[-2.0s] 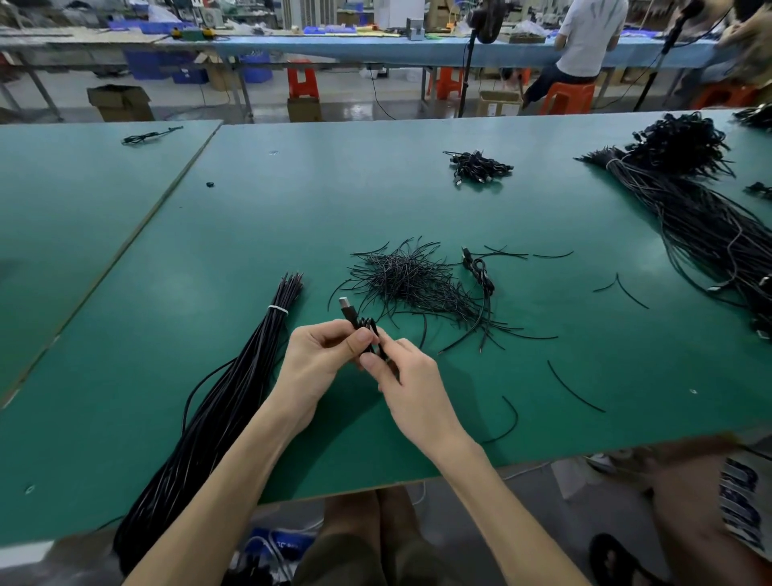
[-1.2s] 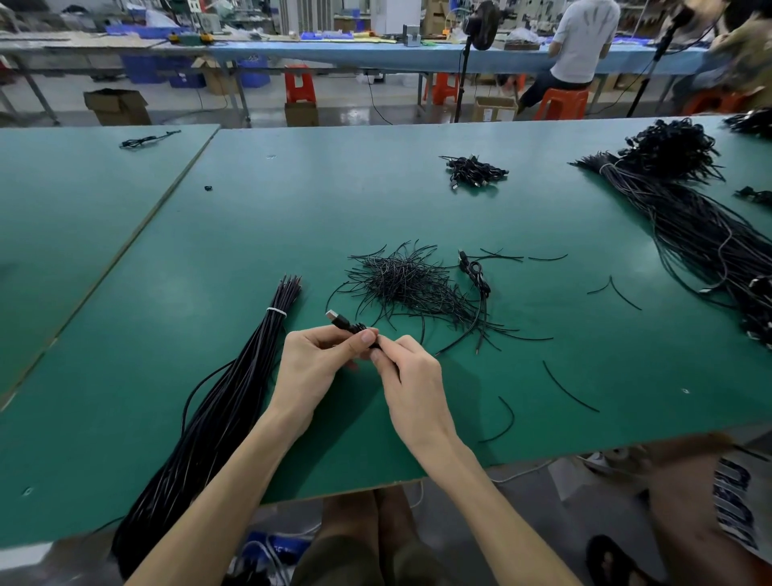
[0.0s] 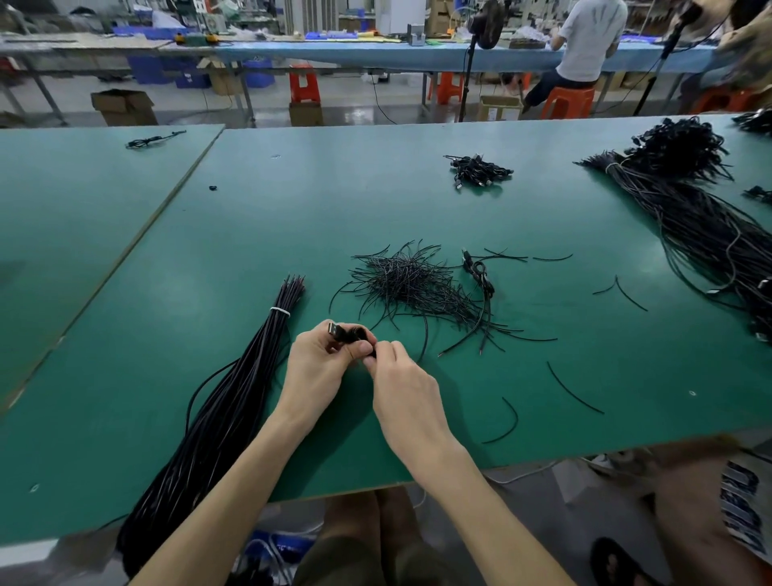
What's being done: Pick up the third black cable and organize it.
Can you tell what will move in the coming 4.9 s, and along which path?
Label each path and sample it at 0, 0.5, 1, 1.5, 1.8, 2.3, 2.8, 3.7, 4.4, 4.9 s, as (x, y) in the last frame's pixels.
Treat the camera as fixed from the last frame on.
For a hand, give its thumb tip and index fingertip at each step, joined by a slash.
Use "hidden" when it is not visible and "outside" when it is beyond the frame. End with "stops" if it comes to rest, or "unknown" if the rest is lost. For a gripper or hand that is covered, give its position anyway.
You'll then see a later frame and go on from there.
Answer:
black USB cable, coiled: (359, 337) (350, 335) (360, 333) (397, 321) (396, 320) (397, 321) (386, 331) (387, 329) (388, 328) (378, 333)
black twist tie: hidden hidden hidden (375, 324) (369, 331) (369, 325) hidden hidden hidden (361, 373)
left hand: (365, 346)/(372, 341) (358, 341)/(368, 346) (371, 338)/(376, 340) (366, 327)/(356, 324) (338, 335)/(345, 331) (363, 340)/(360, 332) (384, 347)/(399, 332) (376, 349)/(382, 321) (386, 346)/(388, 334) (375, 335)/(374, 344)
right hand: (368, 355)/(374, 362) (364, 350)/(371, 373) (374, 349)/(371, 375) (402, 328)/(392, 357) (402, 328)/(391, 357) (400, 329)/(389, 357) (397, 336)/(375, 343) (392, 333)/(381, 361) (391, 337)/(377, 359) (381, 341)/(375, 369)

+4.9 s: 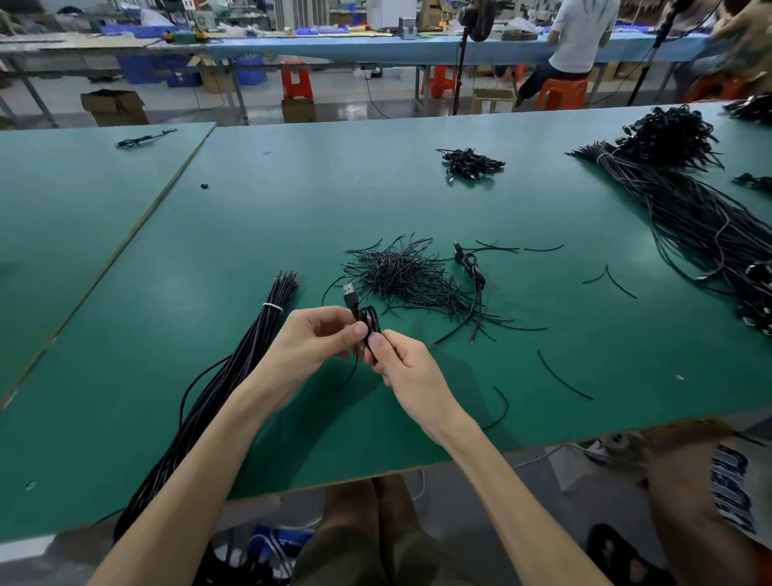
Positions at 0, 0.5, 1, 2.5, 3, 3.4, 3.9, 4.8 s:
black twist tie: (353, 366) (340, 379) (333, 365) (377, 327) (368, 343) (361, 356) (351, 373) hidden
left hand: (365, 328)/(365, 337) (366, 344)/(370, 329) (336, 383)/(318, 374) (371, 346)/(392, 317) (370, 345)/(384, 326) (373, 345)/(383, 324) (368, 357)/(375, 330) (365, 345)/(369, 341)

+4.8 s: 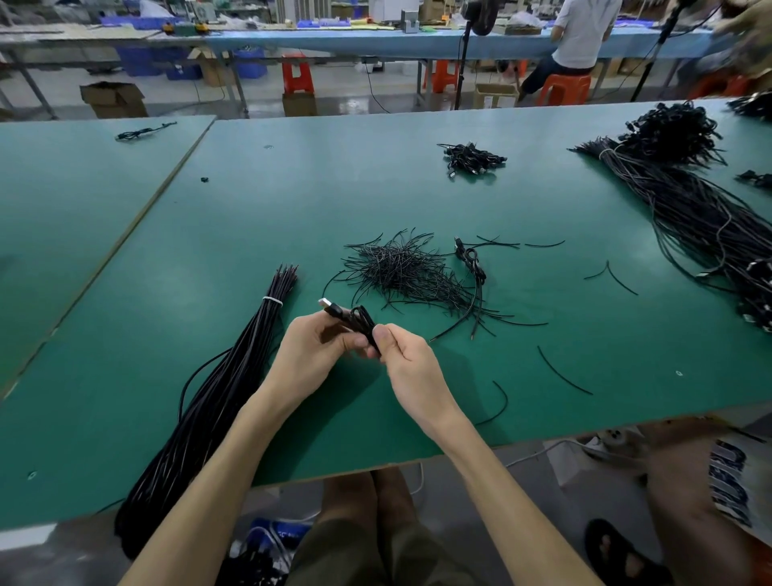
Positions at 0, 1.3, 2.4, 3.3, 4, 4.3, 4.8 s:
black USB cable, coiled: (365, 326) (371, 328) (372, 326) (370, 324) (383, 320) (374, 316) (381, 319)
right hand: (378, 324)/(368, 357) (368, 327)/(358, 348) (384, 317)/(380, 358) (382, 317)/(366, 349) (393, 314)/(405, 356) (380, 317)/(379, 356) (386, 323)/(388, 335)

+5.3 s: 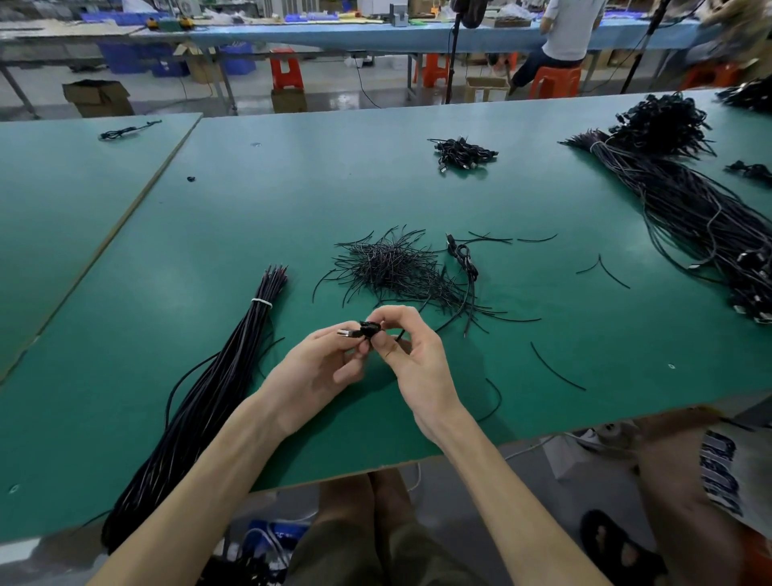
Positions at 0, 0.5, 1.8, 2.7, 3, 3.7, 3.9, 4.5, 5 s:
black USB cable, coiled: (370, 330) (371, 329) (368, 332) (342, 322) (355, 323) (372, 347) (374, 336) (343, 333) (381, 339)
left hand: (362, 339)/(370, 337) (363, 334)/(367, 347) (358, 327)/(355, 347) (336, 312)/(331, 334) (349, 322)/(348, 342) (369, 354)/(361, 363) (369, 339)/(361, 354) (336, 321)/(329, 342) (371, 345)/(366, 364)
right hand: (372, 335)/(366, 323) (371, 331)/(365, 320) (378, 322)/(367, 312) (361, 341)/(346, 342) (357, 341)/(346, 340) (367, 332)/(365, 309) (364, 343)/(364, 308) (357, 349)/(340, 347) (376, 338)/(363, 326)

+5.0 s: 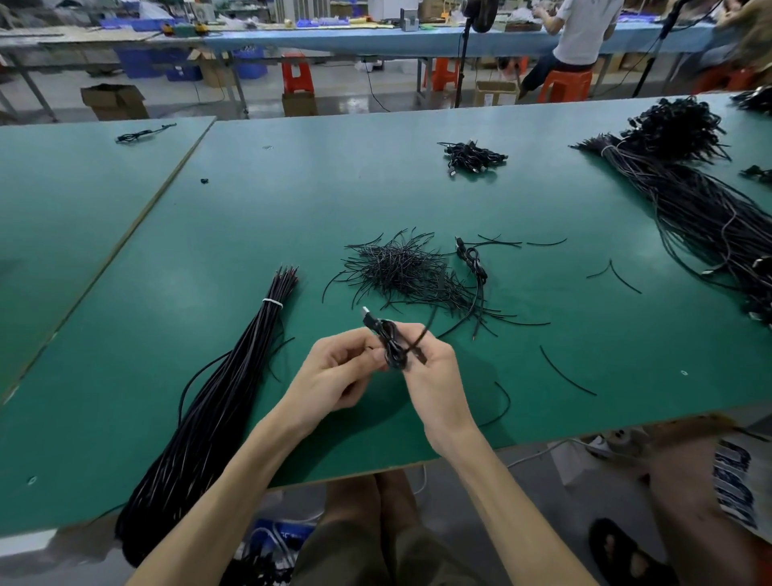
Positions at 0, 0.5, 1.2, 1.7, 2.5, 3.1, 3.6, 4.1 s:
black twist tie: hidden (375, 347) (386, 342) (375, 330) (370, 328) (384, 343) hidden hidden
left hand: (382, 348)/(376, 366) (378, 349)/(371, 363) (386, 343)/(385, 342) (376, 338)/(382, 335) (370, 336)/(372, 330) (379, 346)/(379, 341) (375, 334)/(370, 352) (385, 348)/(383, 352)
right hand: (386, 341)/(373, 329) (384, 330)/(387, 310) (397, 338)/(397, 323) (383, 344)/(395, 340) (381, 338)/(388, 340) (392, 334)/(391, 350) (387, 336)/(392, 349) (395, 334)/(397, 352)

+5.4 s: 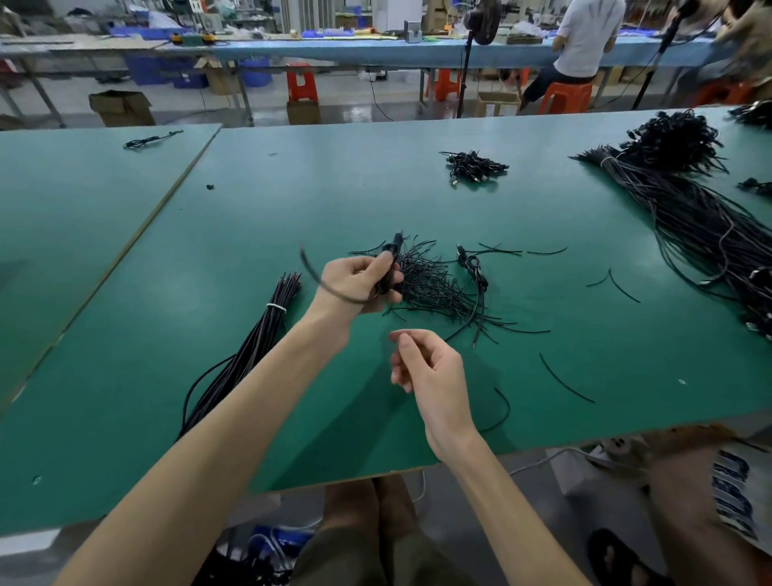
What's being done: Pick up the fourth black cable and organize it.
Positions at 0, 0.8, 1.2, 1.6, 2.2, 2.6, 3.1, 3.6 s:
black USB cable, coiled: (386, 271) (474, 273) (487, 274) (502, 275) stops
black USB cable, coiled: (474, 269) (474, 269) (495, 267) (510, 269) stops
bundle of long black cables: (218, 393) (218, 393) (218, 393) (218, 393) (224, 431) (213, 422) (223, 416) (222, 420)
left hand: (388, 258)/(396, 272) (447, 276)/(467, 258) (459, 290)/(489, 267) (439, 264)/(460, 258) (272, 328)/(255, 335) (251, 312)/(243, 326) (263, 301)/(239, 307) (245, 314)/(229, 341)
right hand: (402, 339)/(390, 342) (394, 346)/(388, 356) (401, 357)/(403, 367) (391, 345)/(382, 351) (373, 352)/(366, 359) (353, 361)/(353, 367) (365, 361)/(361, 365) (366, 363)/(362, 366)

